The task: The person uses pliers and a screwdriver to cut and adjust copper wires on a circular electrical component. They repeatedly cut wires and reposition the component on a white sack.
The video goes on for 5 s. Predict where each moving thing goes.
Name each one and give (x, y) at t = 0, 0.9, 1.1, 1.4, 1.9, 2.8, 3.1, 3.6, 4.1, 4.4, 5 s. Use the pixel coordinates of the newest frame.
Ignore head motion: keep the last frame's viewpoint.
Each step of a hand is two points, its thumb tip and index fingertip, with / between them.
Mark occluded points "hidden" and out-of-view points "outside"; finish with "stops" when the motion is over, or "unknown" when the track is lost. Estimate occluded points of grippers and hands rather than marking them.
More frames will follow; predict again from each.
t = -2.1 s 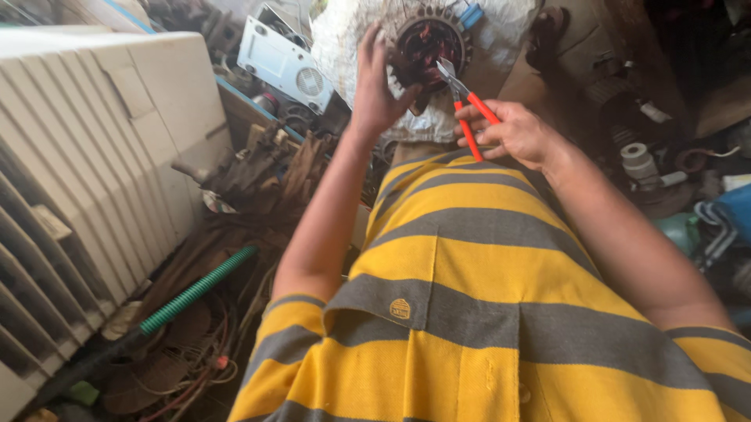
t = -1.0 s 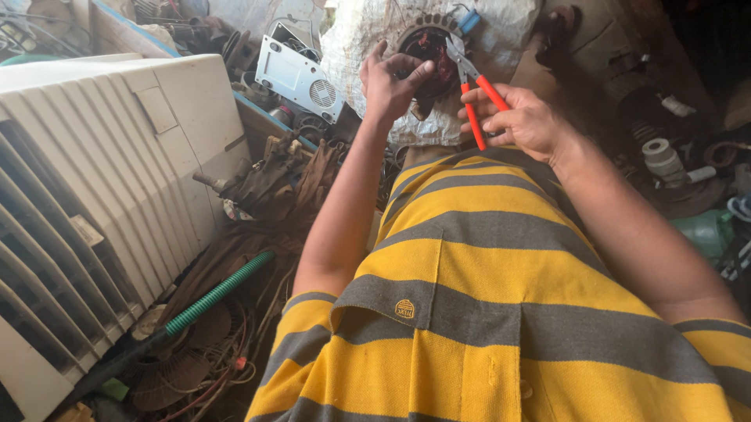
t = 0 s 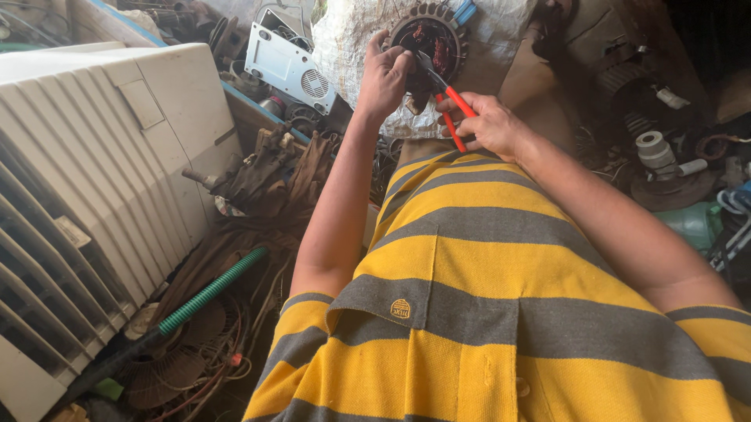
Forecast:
red-handled cutting pliers: (445, 90) (441, 86) (466, 65) outside outside (473, 90) (467, 95) (457, 94) (461, 89) (460, 90) (455, 92)
left hand: (406, 53)/(410, 69) (409, 56)/(413, 55) (412, 64)/(412, 66) (422, 67)/(415, 55) (451, 64)/(443, 46) (433, 53)/(439, 47) (423, 59)/(425, 48) (421, 59)/(424, 70) (418, 59)/(421, 74) (417, 61)/(419, 74) (414, 63)/(414, 75)
right hand: (461, 131)/(438, 108) (462, 124)/(452, 117) (451, 92)/(458, 80) (420, 49)/(436, 27) (460, 42)/(486, 33) (479, 110)/(469, 105) (476, 115)/(467, 117) (464, 115)/(460, 116) (466, 104)/(467, 110) (466, 106)/(468, 114) (461, 104)/(462, 116)

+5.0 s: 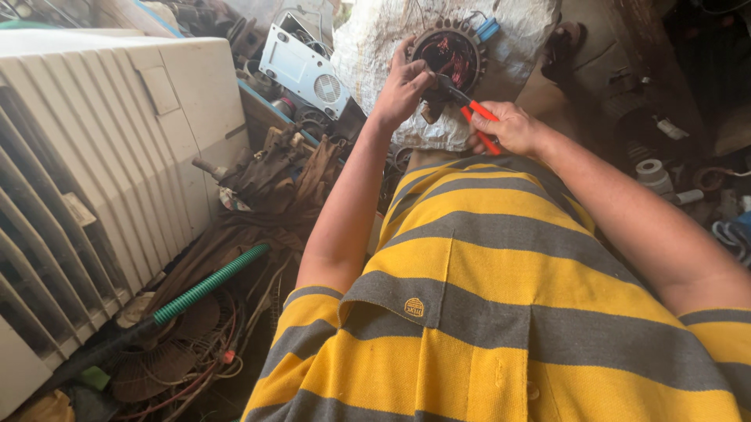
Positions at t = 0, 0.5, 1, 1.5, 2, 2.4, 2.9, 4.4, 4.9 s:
red-handled cutting pliers: (468, 104) (472, 102) (473, 94) (458, 32) (438, 19) outside (510, 88) (471, 101) (470, 100)
left hand: (431, 74)/(429, 85) (443, 63)/(442, 58) (443, 66)/(445, 76) (449, 75)/(438, 53) (438, 63)/(437, 48) (468, 76)/(457, 65) (454, 71)/(448, 66) (443, 75)/(444, 70) (443, 59)/(444, 78)
right hand: (473, 117)/(473, 128) (478, 113)/(473, 124) (478, 108)/(482, 122) (450, 80)/(474, 64) (450, 52)/(470, 33) (490, 44)/(515, 27) (509, 130)/(500, 115) (484, 138)/(469, 122) (481, 140)/(467, 121)

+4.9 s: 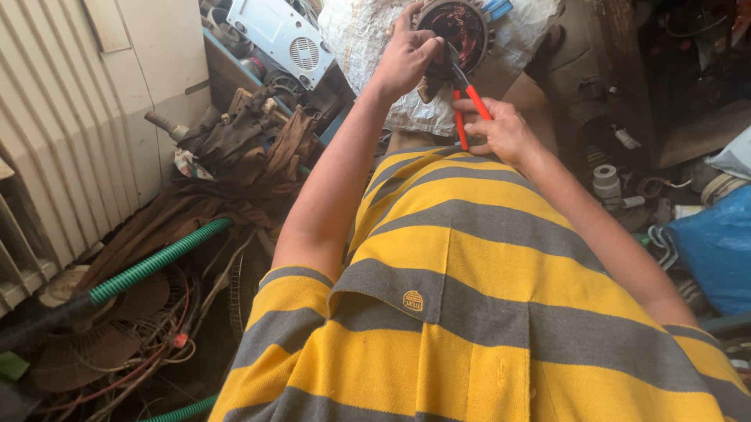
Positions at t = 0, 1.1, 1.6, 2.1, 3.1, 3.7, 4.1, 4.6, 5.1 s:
red-handled cutting pliers: (462, 86) (456, 85) (459, 92) (454, 83) outside (522, 80) (473, 94) (471, 88) (473, 81)
left hand: (439, 38)/(438, 58) (425, 47)/(426, 60) (422, 50)/(424, 64) (426, 50)/(429, 59) (461, 75)/(448, 48) (446, 42)/(435, 43) (442, 45)/(443, 50) (443, 39)/(440, 54) (441, 42)/(430, 58)
right hand: (469, 128)/(456, 106) (469, 125)/(458, 115) (476, 132)/(454, 117) (469, 124)/(452, 114) (466, 28)/outside (505, 104)/(519, 116) (482, 124)/(468, 110) (481, 116)/(466, 105) (482, 99)/(478, 112)

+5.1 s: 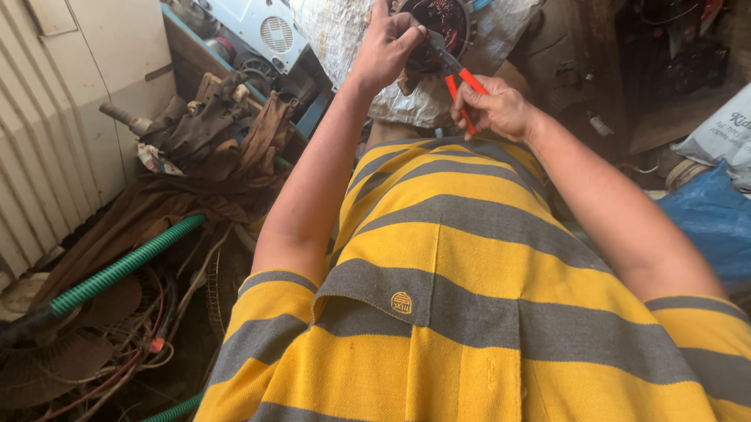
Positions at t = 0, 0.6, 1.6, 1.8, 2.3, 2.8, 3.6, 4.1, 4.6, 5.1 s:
red-handled cutting pliers: (455, 70) (465, 74) (461, 73) (475, 60) (466, 72) (457, 75) (455, 75) (453, 79) (461, 71) (458, 73)
left hand: (422, 28)/(411, 45) (426, 43)/(426, 46) (421, 39)/(419, 50) (422, 42)/(419, 52) (421, 42)/(417, 51) (421, 39)/(417, 49) (423, 39)/(415, 47) (420, 40)/(415, 49) (421, 29)/(417, 44) (419, 39)/(409, 50)
right hand: (464, 89)/(460, 103) (470, 96)/(467, 98) (470, 93)/(479, 99) (482, 92)/(489, 75) (472, 88)/(472, 104) (465, 91)/(455, 104) (459, 94)/(452, 96) (458, 95)/(448, 104) (465, 93)/(455, 97) (460, 92)/(465, 107)

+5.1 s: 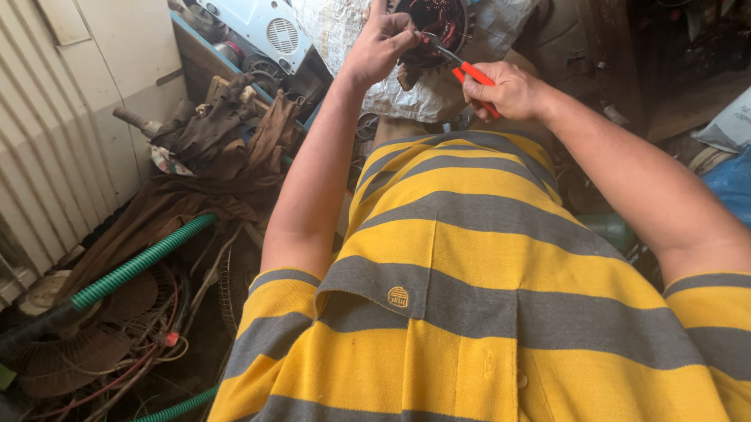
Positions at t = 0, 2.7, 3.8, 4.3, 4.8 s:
red-handled cutting pliers: (460, 66) (513, 7) (482, 80) (463, 79) (458, 73)
left hand: (419, 32)/(410, 44) (453, 48)/(429, 29) (436, 43)/(421, 37) (426, 51)/(414, 40) (416, 27)/(418, 26)
right hand: (463, 84)/(469, 99) (476, 8)/(498, 13) (485, 124)/(475, 106) (476, 128)/(457, 97) (472, 121)/(453, 93)

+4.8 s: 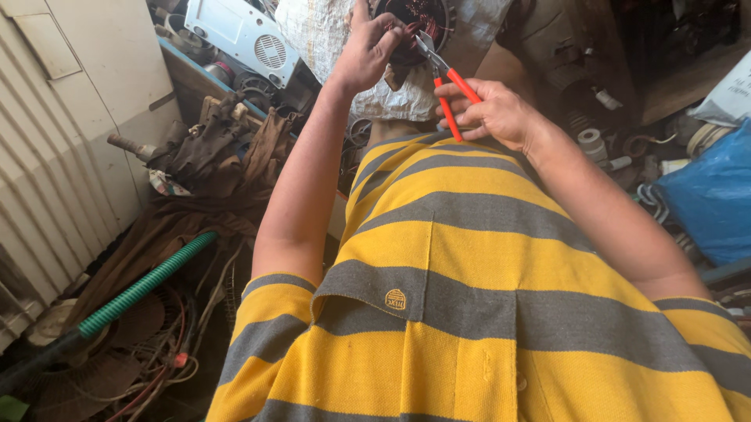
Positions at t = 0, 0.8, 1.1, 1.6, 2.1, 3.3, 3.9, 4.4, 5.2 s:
red-handled cutting pliers: (444, 71) (452, 63) (454, 62) (442, 72) (442, 64) (449, 71) (442, 70) (454, 23) (471, 68)
round motor stator with copper windings: (417, 25) (419, 31) (419, 34) (413, 43) (418, 37) (418, 40) (419, 39) (411, 35) (414, 33)
left hand: (398, 30)/(400, 29) (413, 58)/(409, 38) (415, 51)/(414, 33) (405, 57)/(403, 44) (394, 68)/(399, 51) (398, 69)/(396, 55) (397, 69)/(394, 56) (400, 33)/(390, 14) (410, 49)/(409, 37)
right hand: (462, 118)/(440, 92) (472, 99)/(451, 82) (466, 80)/(460, 86) (452, 81)/(451, 96) (457, 69)/(458, 95) (464, 79)/(460, 100) (450, 82)/(456, 102) (424, 56)/(450, 16) (468, 95)/(472, 100)

